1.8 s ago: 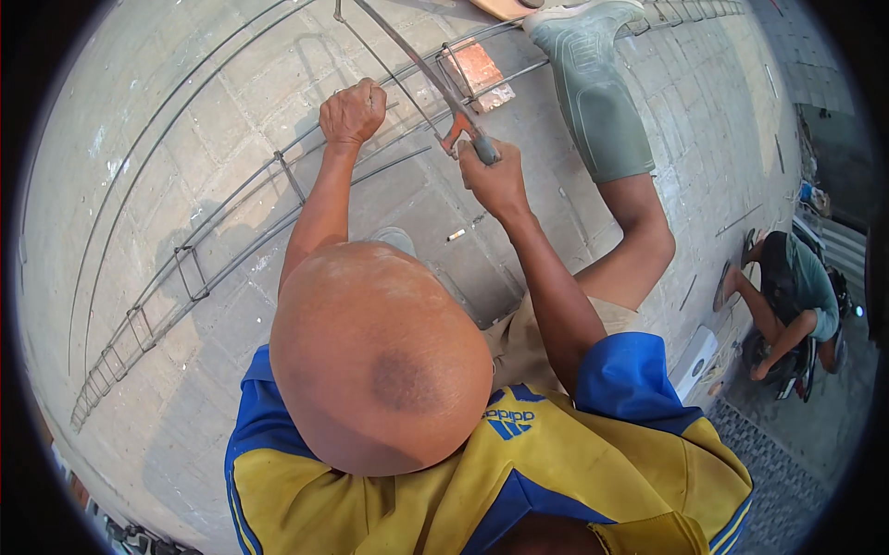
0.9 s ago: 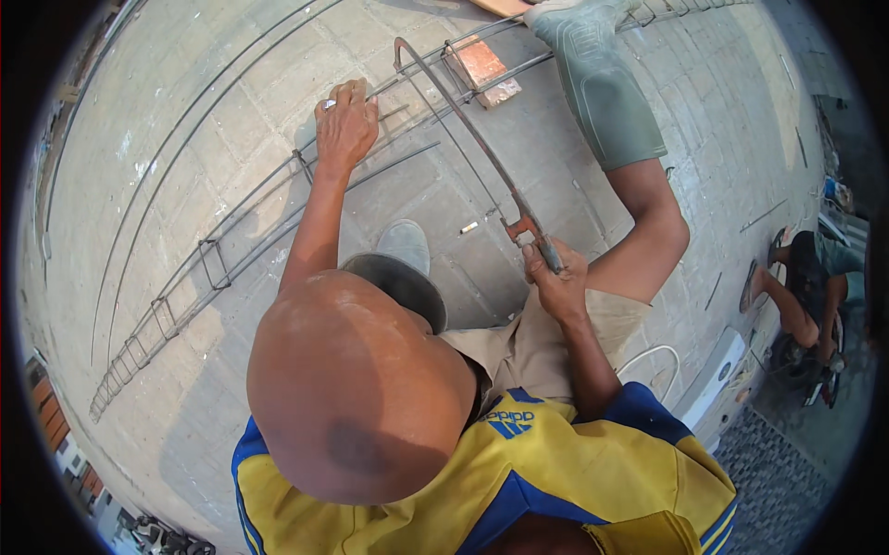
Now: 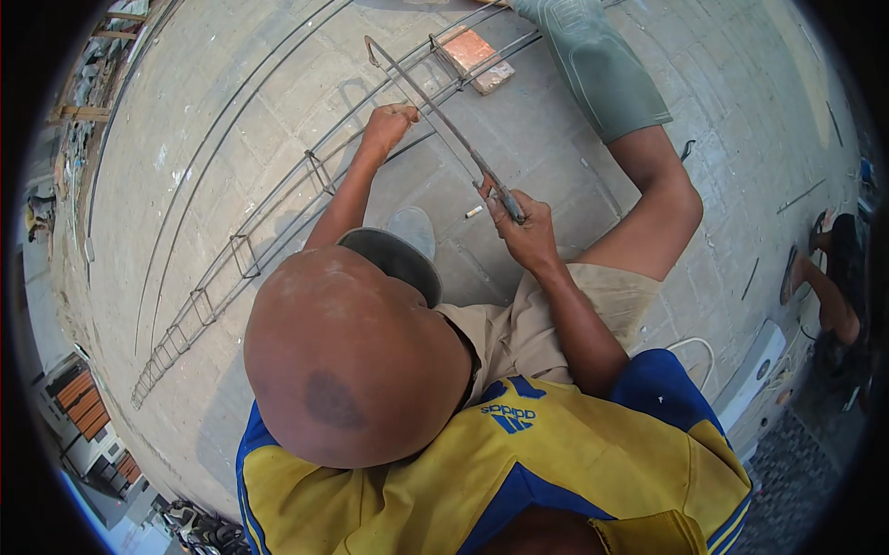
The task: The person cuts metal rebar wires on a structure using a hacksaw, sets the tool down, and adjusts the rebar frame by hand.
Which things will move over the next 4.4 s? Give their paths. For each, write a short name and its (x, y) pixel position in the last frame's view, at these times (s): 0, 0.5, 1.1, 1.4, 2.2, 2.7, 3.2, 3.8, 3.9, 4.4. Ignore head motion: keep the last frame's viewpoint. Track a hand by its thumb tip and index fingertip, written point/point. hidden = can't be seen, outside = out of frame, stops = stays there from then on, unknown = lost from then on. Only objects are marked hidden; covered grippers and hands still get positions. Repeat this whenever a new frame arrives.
orange-framed hacksaw: (442, 125) (442, 129) (446, 128) (443, 127) (455, 139) (453, 135) (447, 140) (431, 158) (432, 157) (427, 129)
left hand: (412, 108)/(417, 118) (413, 111)/(414, 126) (417, 110)/(415, 124) (411, 112)/(412, 126) (418, 111)/(411, 130) (421, 110)/(415, 128) (416, 114)/(410, 128) stops
right hand: (490, 199)/(492, 202) (497, 202)/(503, 202) (500, 204)/(499, 194) (497, 205)/(497, 194) (511, 223)/(525, 235) (509, 212)/(524, 227) (508, 224)/(520, 232) (504, 238)/(512, 237) (503, 238)/(512, 238) (486, 209)/(496, 207)

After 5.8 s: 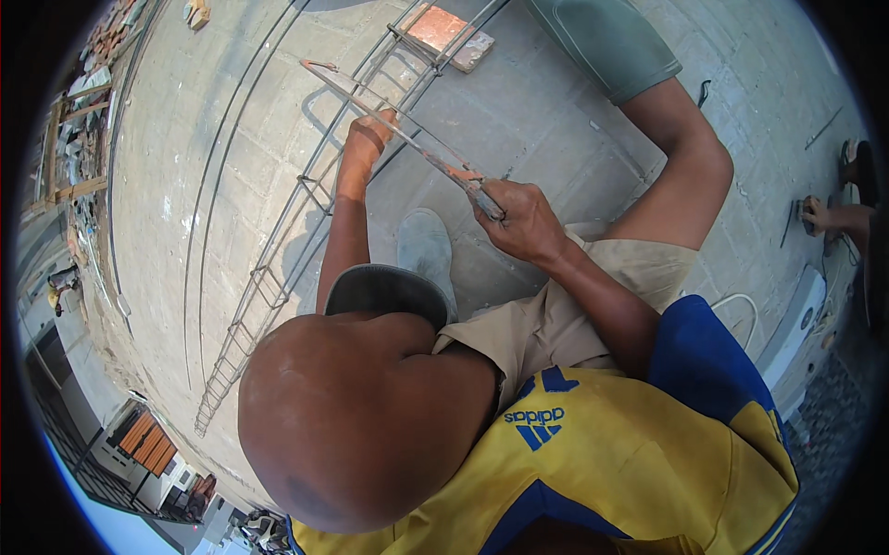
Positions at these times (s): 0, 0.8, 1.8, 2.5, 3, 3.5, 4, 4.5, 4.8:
orange-framed hacksaw: (399, 132) (358, 102) (421, 146) (413, 147) (430, 153) (420, 141) (404, 95) (373, 84) (349, 81)
left hand: (392, 112)/(390, 129) (397, 114)/(399, 118) (395, 112)/(395, 128) (392, 110)/(389, 123) (390, 107)/(388, 128) (397, 106)/(398, 121) (425, 94)/(426, 106) (413, 95)/(415, 110) (395, 104)/(403, 119)
right hand: (478, 207)/(490, 198) (431, 168)/(442, 159) (498, 215)/(510, 208) (494, 226)/(506, 217) (509, 239)/(522, 234) (511, 215)/(519, 209) (497, 159)/(512, 175) (449, 131)/(447, 126) (414, 136)/(427, 134)

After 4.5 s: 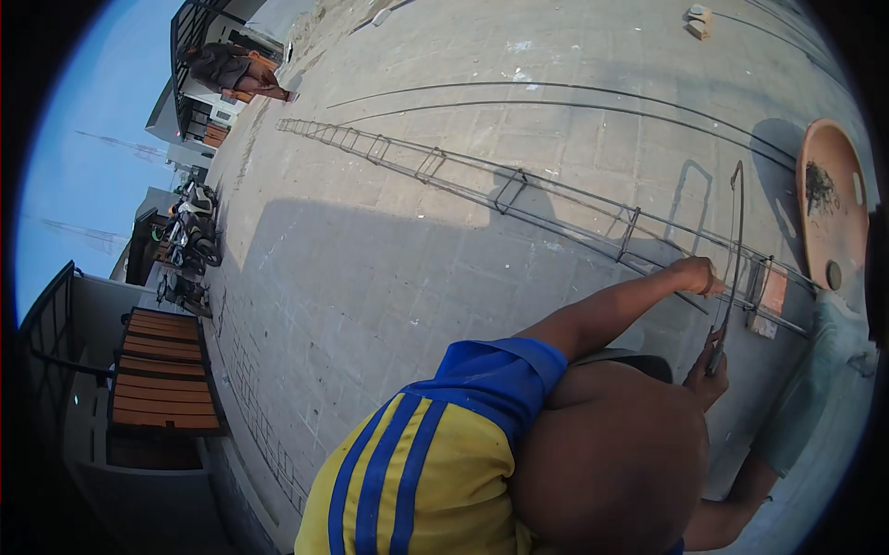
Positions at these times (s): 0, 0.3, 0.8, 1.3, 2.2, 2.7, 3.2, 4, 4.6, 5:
orange-framed hacksaw: (732, 264) (734, 246) (734, 258) (706, 307) (697, 334) (691, 339) (700, 336) (733, 261) (714, 312) (725, 288)
left hand: (718, 286)/(705, 290) (710, 276)/(698, 285) (706, 273)/(696, 280) (702, 267)/(690, 270) (702, 271)/(694, 266) (701, 274)/(692, 269) (705, 275)/(695, 270) (712, 289)/(706, 287) (702, 287)/(695, 283) (701, 291)/(694, 287)
right hand: (714, 339)/(713, 332) (707, 315)/(709, 323) (705, 328)/(708, 332) (672, 389)/(676, 388) (661, 415)/(665, 416) (660, 418)/(664, 415) (662, 430)/(664, 432) (712, 341)/(704, 361) (677, 397)/(671, 413) (701, 350)/(695, 369)

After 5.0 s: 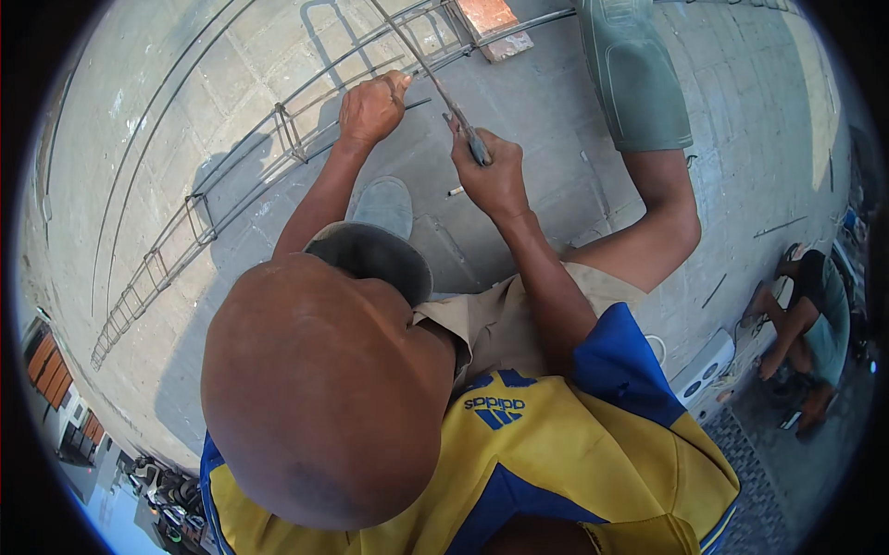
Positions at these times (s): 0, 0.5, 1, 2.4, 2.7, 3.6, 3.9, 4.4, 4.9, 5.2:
orange-framed hacksaw: (421, 62) (418, 62) (424, 71) (446, 108) (448, 101) (448, 71) (462, 82) (444, 85) (461, 43) (422, 75)
left hand: (409, 85)/(402, 87) (404, 76)/(397, 76) (402, 70)/(396, 75) (401, 65)/(393, 68) (385, 59)/(347, 33) (372, 62)/(348, 37) (365, 56)/(341, 33) (365, 68)/(341, 42) (360, 40)/(340, 18) (354, 84)/(333, 59)
right hand: (459, 136)/(474, 155) (462, 147)/(473, 165) (466, 154)/(477, 172) (499, 215)/(511, 232) (506, 207)/(518, 223) (492, 184)/(504, 160) (579, 180)/(515, 133) (566, 160)/(506, 139) (598, 137)/(537, 105) (541, 154)/(509, 137)

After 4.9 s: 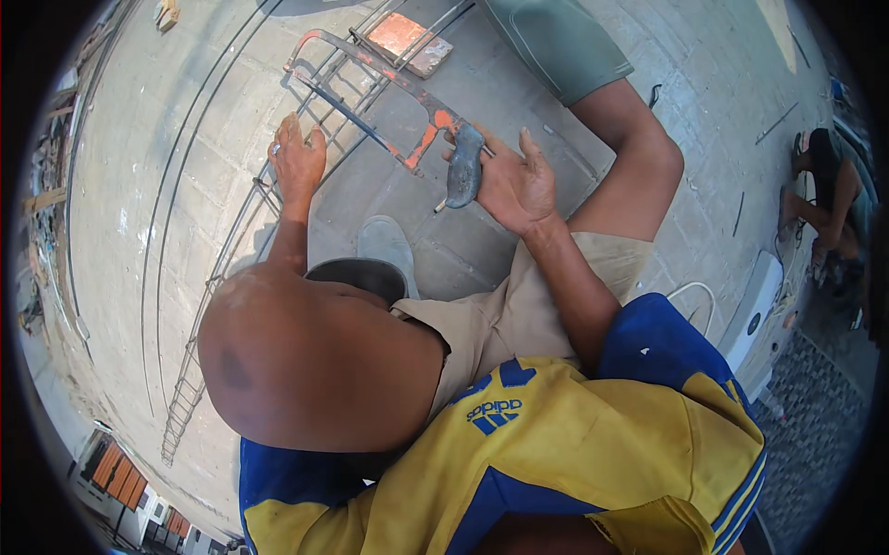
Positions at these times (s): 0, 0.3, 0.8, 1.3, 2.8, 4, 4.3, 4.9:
orange-framed hacksaw: (382, 100) (373, 136) (376, 110) (377, 114) (374, 121) (389, 128) (365, 106) (367, 130)
left hand: (317, 126)/(294, 112) (327, 162)/(303, 147) (330, 138)/(304, 125) (333, 141)/(307, 127) unknown
right hand: (526, 124)/(467, 122) (498, 162)/(467, 158) (464, 163)/(458, 147) (462, 174)/(461, 155) (454, 177)/(451, 167) (466, 183)/(464, 176) (443, 169)/(447, 178) (437, 193)/(444, 188)

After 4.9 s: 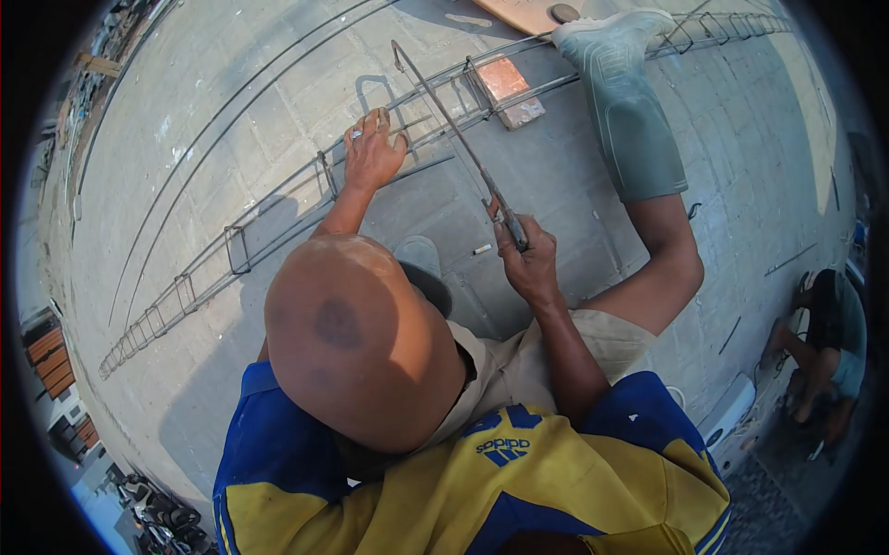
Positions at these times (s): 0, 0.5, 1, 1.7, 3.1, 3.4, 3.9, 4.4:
orange-framed hacksaw: (456, 136) (426, 83) (445, 104) (477, 152) (461, 116) (459, 141) (452, 99) (447, 95)
left hand: (402, 132)/(382, 107) (407, 132)/(388, 108) (405, 139)/(391, 110) (394, 135)/(379, 105) (413, 129)/(397, 151) (408, 130)/(393, 152) (412, 130)/(397, 153) (419, 130)/(405, 150)
right hand: (498, 223)/(505, 221) (453, 151)/(470, 166) (469, 161)/(481, 176) (514, 235)/(511, 242) (494, 182)/(495, 195) (503, 214)/(506, 228) (478, 175)/(486, 189) (469, 150)/(482, 169)

